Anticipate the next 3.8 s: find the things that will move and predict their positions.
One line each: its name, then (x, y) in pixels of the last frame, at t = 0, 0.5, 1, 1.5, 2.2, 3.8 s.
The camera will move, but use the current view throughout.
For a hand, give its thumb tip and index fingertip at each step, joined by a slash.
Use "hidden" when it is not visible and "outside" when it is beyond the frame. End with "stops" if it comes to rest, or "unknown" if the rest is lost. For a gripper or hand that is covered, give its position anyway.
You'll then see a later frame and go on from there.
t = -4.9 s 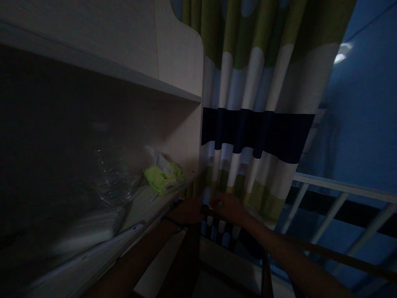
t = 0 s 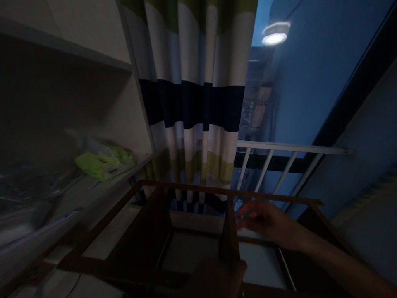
right hand: (241, 222)/(238, 218) (250, 280)/(250, 282) (250, 285)/(247, 296) (254, 287)/(247, 296) (245, 291)/outside (258, 295)/outside

